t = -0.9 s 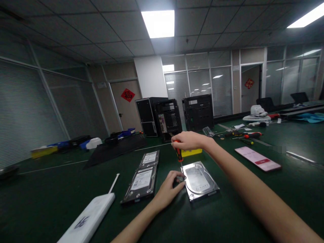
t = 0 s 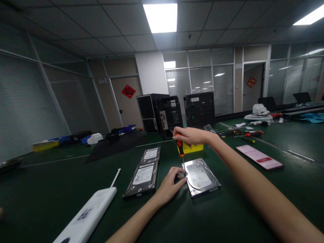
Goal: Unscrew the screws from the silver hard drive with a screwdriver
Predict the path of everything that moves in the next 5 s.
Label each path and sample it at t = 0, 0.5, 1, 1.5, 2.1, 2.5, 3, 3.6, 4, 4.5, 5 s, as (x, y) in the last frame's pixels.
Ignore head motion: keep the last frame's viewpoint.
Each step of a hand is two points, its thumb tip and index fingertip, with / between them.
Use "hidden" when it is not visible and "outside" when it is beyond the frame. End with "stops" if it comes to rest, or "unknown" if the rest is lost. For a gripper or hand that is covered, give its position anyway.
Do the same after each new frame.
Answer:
right hand: (177, 139)/(176, 139) (175, 145)/(180, 140) (173, 143)/(181, 145) (173, 144)/(174, 143) (176, 142)/(176, 144) (173, 146)/(177, 146) (173, 146)/(175, 146) (174, 146)/(180, 144) (175, 145)/(176, 145) (178, 146)/(180, 147) (176, 147)/(182, 147)

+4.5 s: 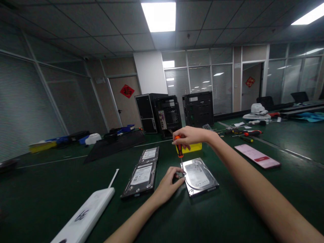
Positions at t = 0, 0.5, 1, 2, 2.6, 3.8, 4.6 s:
right hand: (176, 145)/(177, 147) (173, 147)/(180, 147) (173, 147)/(177, 145) (174, 140)/(174, 144) (171, 143)/(178, 142) (172, 141)/(177, 146) (172, 141)/(177, 138)

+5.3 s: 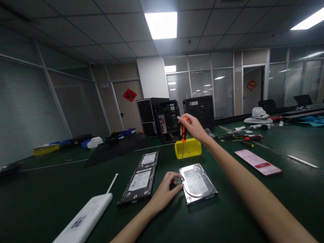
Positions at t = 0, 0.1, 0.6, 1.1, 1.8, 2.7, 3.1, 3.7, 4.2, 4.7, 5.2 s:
red and black screwdriver: (184, 137) (191, 133) (204, 153) hidden hidden (230, 177) stops
right hand: (180, 119)/(180, 123) (186, 118)/(186, 121) (192, 151)/(194, 151) (194, 157)/(190, 153) (195, 155)/(193, 154) (206, 175)/(208, 175) (205, 173)/(207, 176) (204, 172)/(207, 174) stops

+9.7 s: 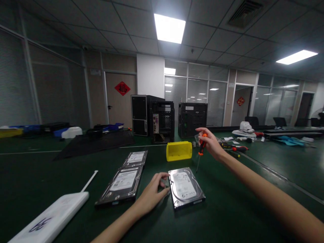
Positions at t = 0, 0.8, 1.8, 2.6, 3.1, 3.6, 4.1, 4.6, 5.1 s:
red and black screwdriver: (201, 151) (198, 155) (196, 156) (197, 164) (199, 160) (197, 159) (217, 175) (208, 181) (207, 172)
left hand: (169, 188)/(171, 177) (169, 189)/(171, 178) (169, 189)/(170, 178) (173, 207)/(172, 189) (169, 198)/(171, 183) (169, 194)/(171, 181) (169, 191)/(171, 179) (169, 190)/(173, 183) (169, 190)/(173, 184)
right hand: (201, 138)/(198, 131) (197, 141)/(194, 135) (194, 142)/(191, 136) (197, 153)/(191, 145) (198, 148)/(196, 149) (196, 149)/(195, 148) (203, 175)/(201, 173) (201, 184)/(196, 182) (200, 176)/(198, 176)

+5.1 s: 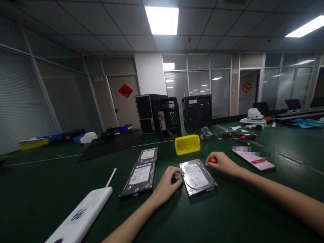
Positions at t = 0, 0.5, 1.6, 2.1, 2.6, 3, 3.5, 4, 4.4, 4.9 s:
red and black screwdriver: (216, 161) (215, 164) (213, 168) (213, 168) (213, 167) (213, 168) (213, 164) (209, 145) (207, 148) (207, 148)
right hand: (209, 165)/(207, 165) (208, 168)/(206, 167) (209, 170)/(206, 171) (209, 170)/(206, 170) (208, 170)/(206, 169) (209, 170)/(205, 169) (209, 166)/(206, 166) (208, 133)/(205, 127) (206, 135)/(203, 130) (205, 136)/(202, 131)

